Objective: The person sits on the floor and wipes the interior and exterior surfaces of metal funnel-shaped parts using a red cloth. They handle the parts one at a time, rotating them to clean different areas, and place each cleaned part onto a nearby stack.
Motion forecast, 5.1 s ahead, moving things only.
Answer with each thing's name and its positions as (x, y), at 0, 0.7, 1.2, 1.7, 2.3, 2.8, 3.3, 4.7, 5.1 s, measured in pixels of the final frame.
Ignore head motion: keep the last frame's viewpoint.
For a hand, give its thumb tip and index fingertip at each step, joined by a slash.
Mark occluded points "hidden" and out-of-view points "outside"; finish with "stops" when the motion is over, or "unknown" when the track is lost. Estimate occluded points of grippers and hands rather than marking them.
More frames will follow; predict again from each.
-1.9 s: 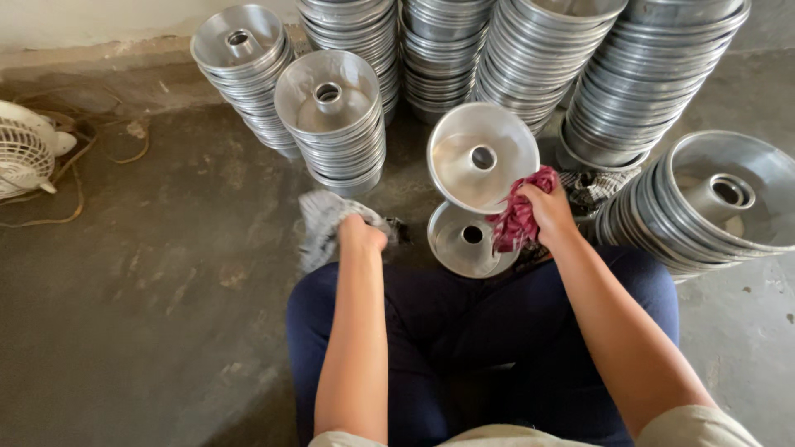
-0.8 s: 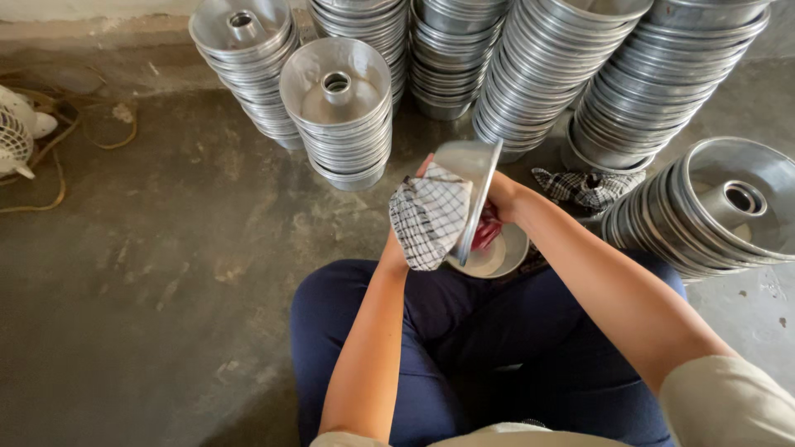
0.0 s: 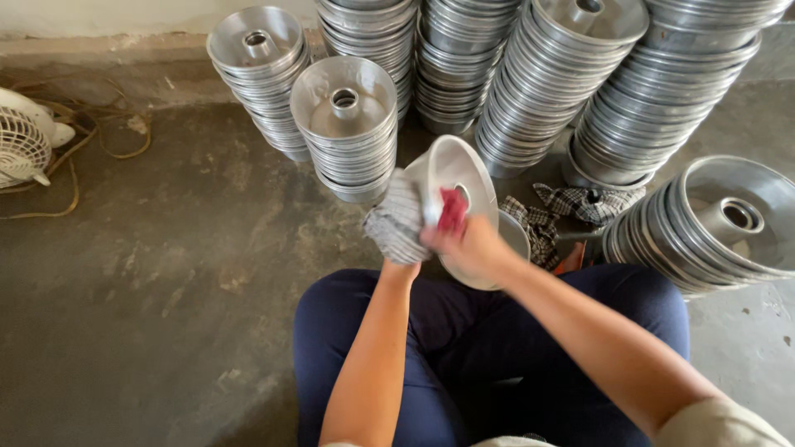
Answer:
metal tube cake pan: (455, 199) (460, 214) (462, 213) (461, 211) (460, 210) (457, 218) (476, 215) outside outside
red cloth: (452, 214) (476, 209) (464, 226) (456, 237) (466, 235) (455, 256) (533, 223) (745, 165) (446, 197)
white checkered cloth: (396, 221) (426, 227) (415, 225) (407, 217) (405, 221) (394, 219) (392, 216) (416, 226) (435, 259)
left hand: (434, 214)/(423, 180) (447, 219)/(445, 191) (436, 217)/(426, 186) (435, 211)/(427, 177) (429, 218)/(422, 187) (412, 207)/(408, 174) (400, 191)/(414, 179) (407, 174)/(404, 160) (442, 200)/(427, 178)
right hand: (435, 226)/(442, 213) (455, 216)/(458, 221) (450, 229)/(447, 230) (436, 245)/(446, 251) (445, 235)/(454, 244) (459, 271)/(450, 254) (512, 208)/(505, 207) (702, 167)/(700, 163) (450, 179)/(438, 187)

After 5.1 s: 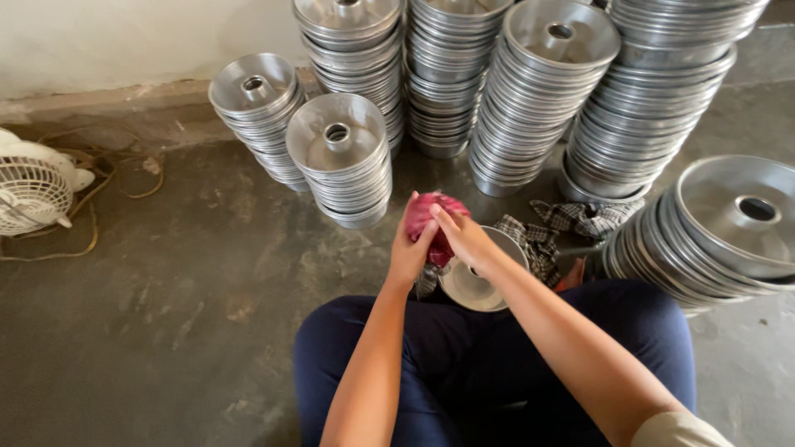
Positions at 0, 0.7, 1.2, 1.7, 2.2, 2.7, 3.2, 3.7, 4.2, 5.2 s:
metal tube cake pan: (752, 214) (737, 213) (754, 246) hidden hidden hidden hidden hidden hidden hidden
red cloth: (434, 221) (426, 235) (428, 236) (431, 236) (429, 238) (429, 240) (423, 241) (383, 227) (394, 233) (425, 233)
white checkered cloth: (427, 282) hidden hidden hidden hidden hidden (419, 283) (403, 271) (407, 275) (423, 277)
stack of metal tube pans: (706, 238) (707, 237) (735, 281) hidden hidden hidden hidden hidden hidden hidden
stack of metal tube pans: (340, 159) (340, 159) (340, 159) (340, 159) (340, 159) (340, 159) (340, 159) (347, 164) (398, 173) (440, 160)
left hand: (430, 224)/(416, 203) (420, 229)/(416, 206) (423, 232)/(419, 207) (423, 230)/(419, 208) (422, 231)/(417, 209) (421, 232)/(415, 210) (410, 228)/(398, 215) (359, 214)/(359, 215) (375, 216)/(371, 216) (407, 209)/(425, 205)
right hand: (433, 206)/(424, 212) (577, 229)/(582, 221) (598, 238)/(604, 230) (607, 243)/(615, 233) (637, 256)/(648, 244) (636, 255)/(652, 242) (456, 203)/(471, 174) (372, 147)/(388, 144) (437, 161)/(439, 165) (431, 227)/(417, 199)

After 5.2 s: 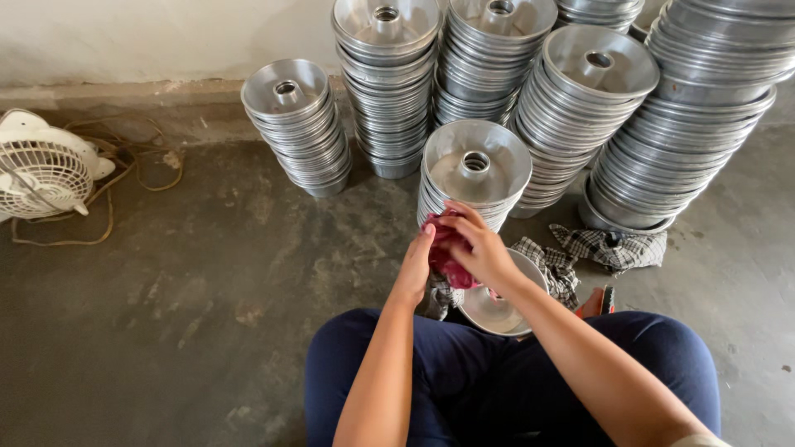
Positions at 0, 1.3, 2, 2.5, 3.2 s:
red cloth: (447, 251) (577, 176) (539, 254) (533, 267) (537, 223)
white checkered cloth: (441, 296) (420, 250) (417, 274) (420, 282) (411, 247)
left hand: (429, 225)/(447, 221) (429, 173)/(412, 170) (413, 218)/(409, 213) (419, 230)/(414, 226) (418, 172)/(405, 171)
right hand: (454, 246)/(442, 218) (549, 117)/(555, 116) (524, 226)/(524, 221) (511, 249)/(512, 243) (512, 171)/(527, 165)

